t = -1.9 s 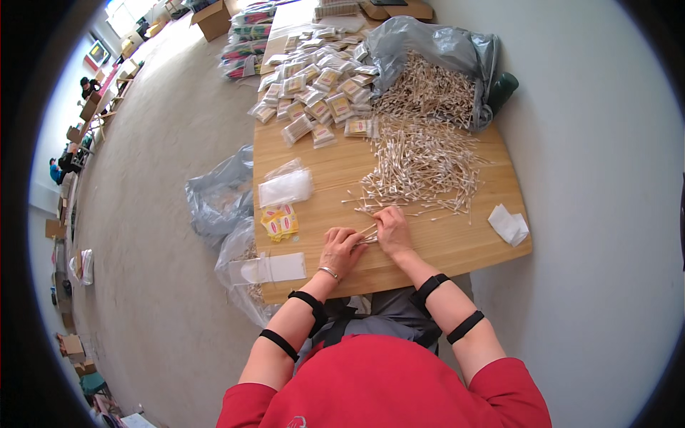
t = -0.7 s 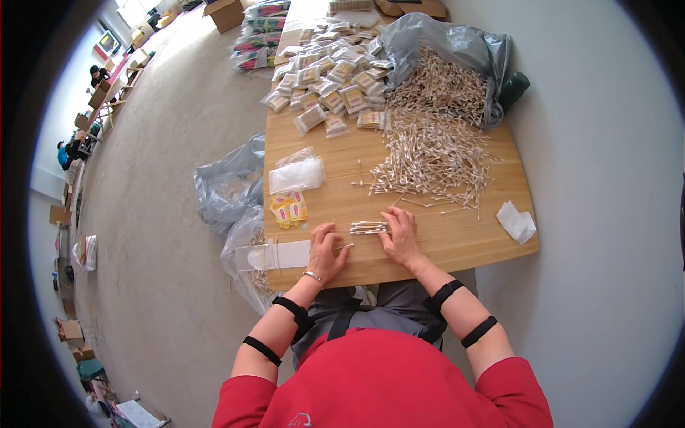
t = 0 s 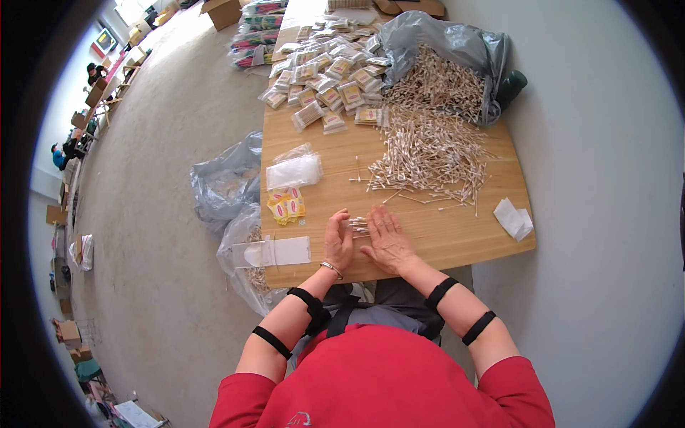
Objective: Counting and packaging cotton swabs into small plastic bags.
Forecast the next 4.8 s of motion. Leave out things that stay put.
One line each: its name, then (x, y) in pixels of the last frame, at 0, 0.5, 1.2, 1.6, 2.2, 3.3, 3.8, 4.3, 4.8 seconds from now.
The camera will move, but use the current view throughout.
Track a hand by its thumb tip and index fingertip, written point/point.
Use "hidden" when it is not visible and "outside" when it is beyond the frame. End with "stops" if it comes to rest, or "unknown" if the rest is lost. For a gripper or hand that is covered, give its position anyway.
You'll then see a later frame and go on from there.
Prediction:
left hand: (350, 228)/(348, 214) (343, 221)/(339, 204) (339, 221)/(336, 206) (336, 219)/(333, 203) (334, 217)/(331, 201) (348, 219)/(349, 205) (336, 212)/(339, 199) stops
right hand: (366, 244)/(373, 212) (357, 249)/(365, 211) (364, 237)/(373, 202) (364, 246)/(367, 213) (366, 233)/(366, 212) (383, 223)/(388, 206) (364, 236)/(371, 207) (365, 220)/(368, 202) (365, 223)/(358, 211)

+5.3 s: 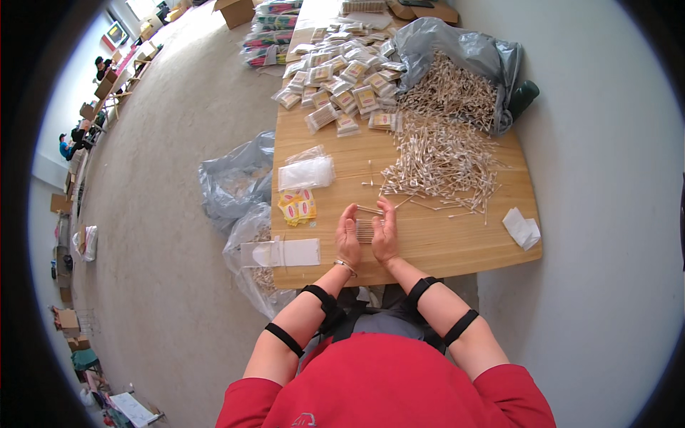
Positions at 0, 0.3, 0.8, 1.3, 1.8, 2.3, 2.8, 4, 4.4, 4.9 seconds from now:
left hand: (347, 218)/(351, 205) (337, 218)/(345, 206) (356, 265)/(360, 239) (365, 269)/(363, 239) (364, 271)/(363, 238) (367, 268)/(362, 236) (369, 267)/(362, 234) (368, 267)/(361, 227) (367, 269)/(359, 226) (366, 268)/(359, 220)
right hand: (378, 219)/(381, 203) (382, 227)/(388, 204) (365, 259)/(375, 218) unknown

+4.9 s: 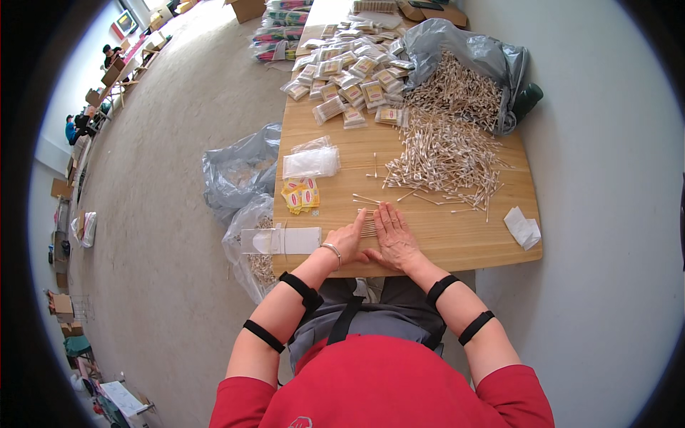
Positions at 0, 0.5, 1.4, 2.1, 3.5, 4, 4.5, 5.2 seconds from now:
bunch of cotton swabs: (369, 224) (365, 225) (362, 227) (364, 224) (341, 226) stops
left hand: (366, 260)/(361, 212) (360, 225)/(356, 198) (346, 215)/(348, 203) (345, 211)/(352, 200) (320, 213)/(328, 201) (319, 213)/(329, 202) (344, 263)/(339, 237) (352, 262)/(340, 230)

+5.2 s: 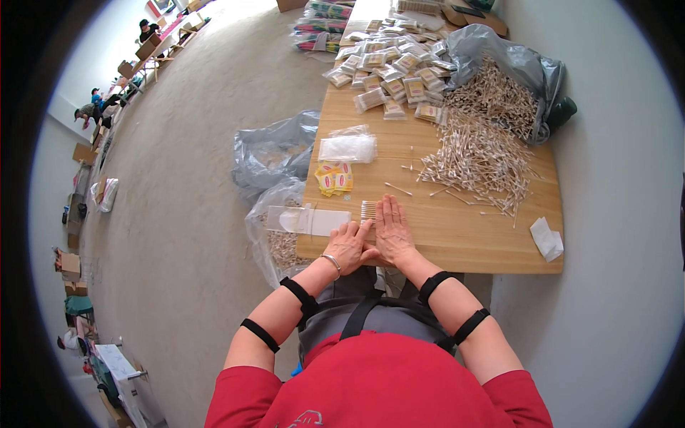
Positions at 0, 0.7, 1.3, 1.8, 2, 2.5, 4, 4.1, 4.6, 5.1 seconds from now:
bunch of cotton swabs: (369, 213) (366, 214) (367, 214) (371, 215) (371, 215) (373, 216) (326, 222) (327, 222) (325, 224) (310, 223)
left hand: (377, 252)/(368, 218) (375, 249)/(365, 214) (377, 247)/(366, 213) (381, 239)/(367, 206) (381, 235)/(368, 203) (368, 230)/(365, 203) (308, 207)/(318, 196) (309, 207)/(320, 196) (318, 214)/(318, 200) (299, 233)/(302, 207)

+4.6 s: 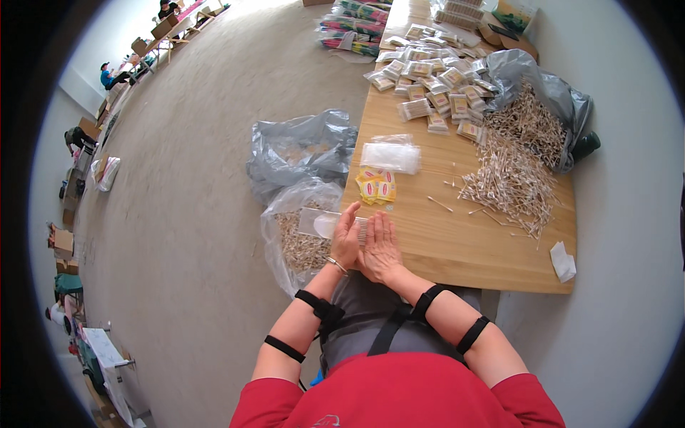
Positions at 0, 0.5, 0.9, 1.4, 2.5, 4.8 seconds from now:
bunch of cotton swabs: (362, 230) (343, 225) (329, 220) (325, 220) (331, 226) (332, 226)
yellow paper label: hidden hidden hidden hidden (386, 196) (335, 225)
left hand: (356, 219)/(356, 204) (331, 237)/(336, 210) (324, 233)/(323, 199) (328, 215)/(331, 216) (326, 210)/(329, 216) (329, 208)/(331, 213)

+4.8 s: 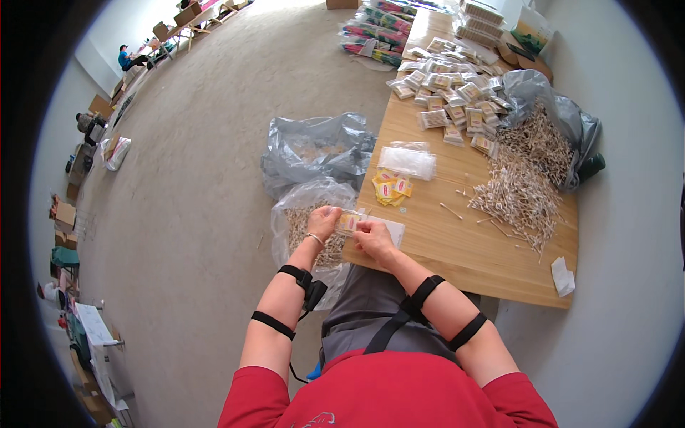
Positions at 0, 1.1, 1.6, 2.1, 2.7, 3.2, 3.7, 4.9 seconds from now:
single cotton swab: (451, 211) (451, 211) (460, 224) (470, 237) (465, 230) stops
left hand: (339, 208)/(341, 214) (334, 208)/(336, 214) (315, 202)/(305, 193) (454, 236)/(462, 215) (641, 325)/(616, 350) (611, 377)/(615, 374) (621, 358)/(617, 377) (634, 368)/(610, 411)
right hand: (357, 232)/(354, 225) (353, 233)/(356, 231) (437, 204)/(445, 193) (473, 239)/(478, 229) (478, 234)/(487, 225) stops

